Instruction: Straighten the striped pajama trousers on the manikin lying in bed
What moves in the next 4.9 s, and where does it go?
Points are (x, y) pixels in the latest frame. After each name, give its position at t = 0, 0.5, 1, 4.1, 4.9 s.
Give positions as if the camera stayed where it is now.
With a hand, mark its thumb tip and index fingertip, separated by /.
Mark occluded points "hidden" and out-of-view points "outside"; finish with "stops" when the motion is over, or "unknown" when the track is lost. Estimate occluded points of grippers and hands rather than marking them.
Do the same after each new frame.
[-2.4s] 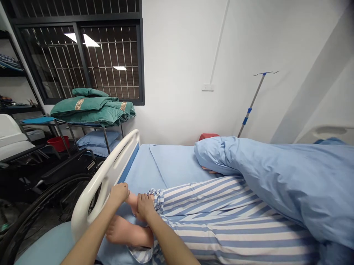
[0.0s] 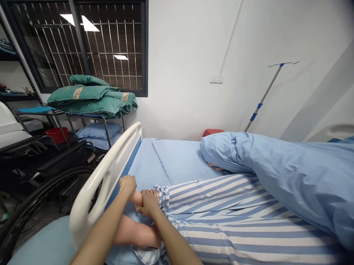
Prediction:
manikin's left foot: (127, 231) (127, 231) (127, 231) (124, 240) (123, 239)
right hand: (137, 211)/(142, 197) (137, 213)/(142, 197) (137, 213)/(142, 197) (134, 250)/(138, 228) (134, 253)/(138, 228)

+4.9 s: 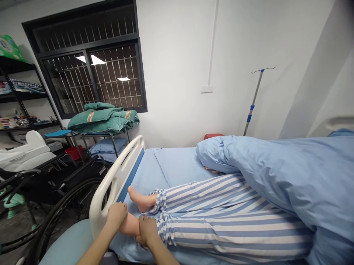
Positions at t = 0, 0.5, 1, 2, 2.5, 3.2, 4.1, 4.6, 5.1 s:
right hand: (137, 240)/(140, 222) (137, 239)/(140, 222) (138, 239)/(140, 222) (138, 238)/(141, 222) (137, 240)/(141, 222) (137, 239)/(141, 223) (138, 241)/(141, 224) (156, 223)/(157, 214) (169, 220)/(171, 221)

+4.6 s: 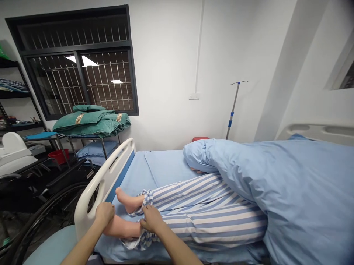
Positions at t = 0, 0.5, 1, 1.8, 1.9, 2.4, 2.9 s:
right hand: (142, 221)/(143, 213) (154, 218)/(157, 218) (154, 218)/(157, 219) (154, 218)/(156, 219) (154, 217)/(157, 219) (153, 217)/(157, 220) (152, 214)/(152, 212)

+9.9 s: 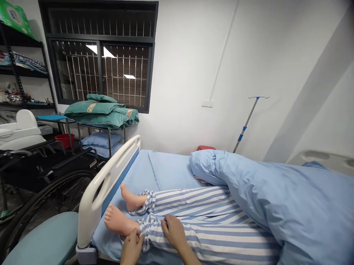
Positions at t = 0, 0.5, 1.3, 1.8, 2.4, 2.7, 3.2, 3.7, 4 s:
blue and white striped pajama trousers: (209, 223) (207, 224) (206, 221) (206, 222) (203, 222) (203, 220) (201, 218) (193, 208) (198, 211)
left hand: (141, 233)/(140, 236) (120, 232)/(118, 234) (141, 205)/(144, 192) (146, 204)/(150, 191) (140, 206)/(147, 193) (156, 193)/(155, 194) (150, 191)/(149, 195) unknown
right hand: (165, 220)/(165, 223) (160, 220)/(159, 222) (159, 221)/(159, 222) (159, 221)/(159, 222) (159, 221)/(159, 223) (159, 222)/(159, 223) (159, 218)/(159, 220) (150, 183)/(151, 189) (153, 183)/(152, 190)

